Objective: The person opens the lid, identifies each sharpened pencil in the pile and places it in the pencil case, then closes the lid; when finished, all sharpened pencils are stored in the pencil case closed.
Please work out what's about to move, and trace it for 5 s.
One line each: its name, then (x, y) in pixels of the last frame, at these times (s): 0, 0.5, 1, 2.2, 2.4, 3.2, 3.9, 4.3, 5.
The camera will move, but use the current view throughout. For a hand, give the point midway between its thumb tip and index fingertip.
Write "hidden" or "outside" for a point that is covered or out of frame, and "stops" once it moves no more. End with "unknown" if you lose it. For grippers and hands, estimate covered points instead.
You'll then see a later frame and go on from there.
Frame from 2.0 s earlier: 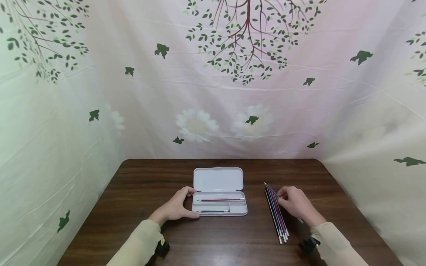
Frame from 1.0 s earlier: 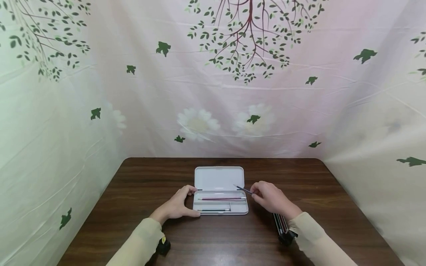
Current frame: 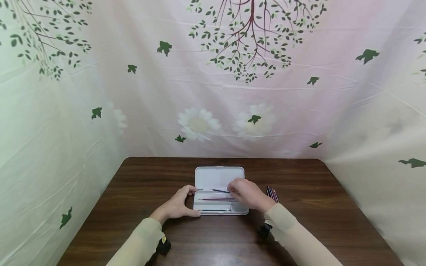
dark blue sharpened pencil: (230, 192) (221, 194) stops
right hand: (232, 195) (224, 197) (222, 199) (220, 199) (224, 198) (246, 197) (264, 200) (272, 200) (282, 204)

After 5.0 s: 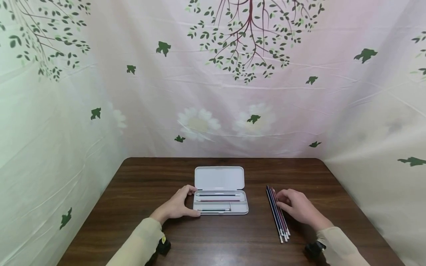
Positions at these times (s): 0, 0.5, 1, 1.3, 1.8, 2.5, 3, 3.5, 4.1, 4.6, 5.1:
black sharpened pencil: hidden (282, 211) (282, 212) (283, 212) (284, 211) (285, 211) (288, 208) (288, 201) (277, 196) (264, 196) (249, 195)
right hand: (281, 203) (283, 206) (284, 207) (285, 206) (288, 206) (289, 207) (292, 208) (293, 203) (280, 199) (266, 198) (252, 199)

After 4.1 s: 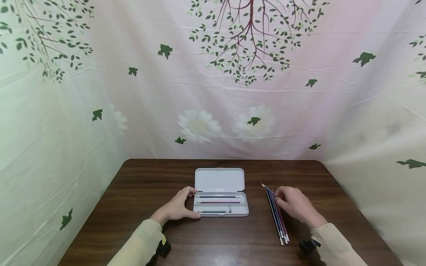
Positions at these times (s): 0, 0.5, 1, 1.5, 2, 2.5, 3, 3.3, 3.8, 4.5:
black sharpened pencil: (277, 197) (264, 197) (249, 197) (241, 198) (235, 199) (229, 198) (225, 197) (222, 198) (218, 199) (216, 199)
right hand: (280, 200) (266, 199) (252, 200) (244, 200) (237, 201) (231, 201) (227, 200) (225, 201) (220, 201) (218, 201)

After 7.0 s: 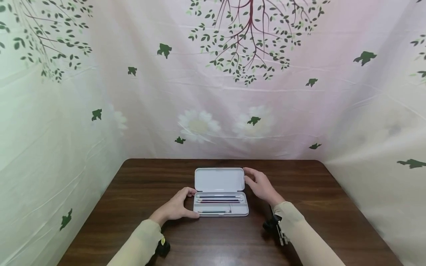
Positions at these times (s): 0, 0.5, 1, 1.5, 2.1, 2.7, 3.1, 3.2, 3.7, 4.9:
white hinged pencil case: (220, 192) (221, 193) (221, 195) (221, 199) stops
right hand: (247, 174) (250, 176) (252, 179) (252, 185) (252, 194) (251, 202) (250, 208) (250, 209) (247, 212) (243, 212)

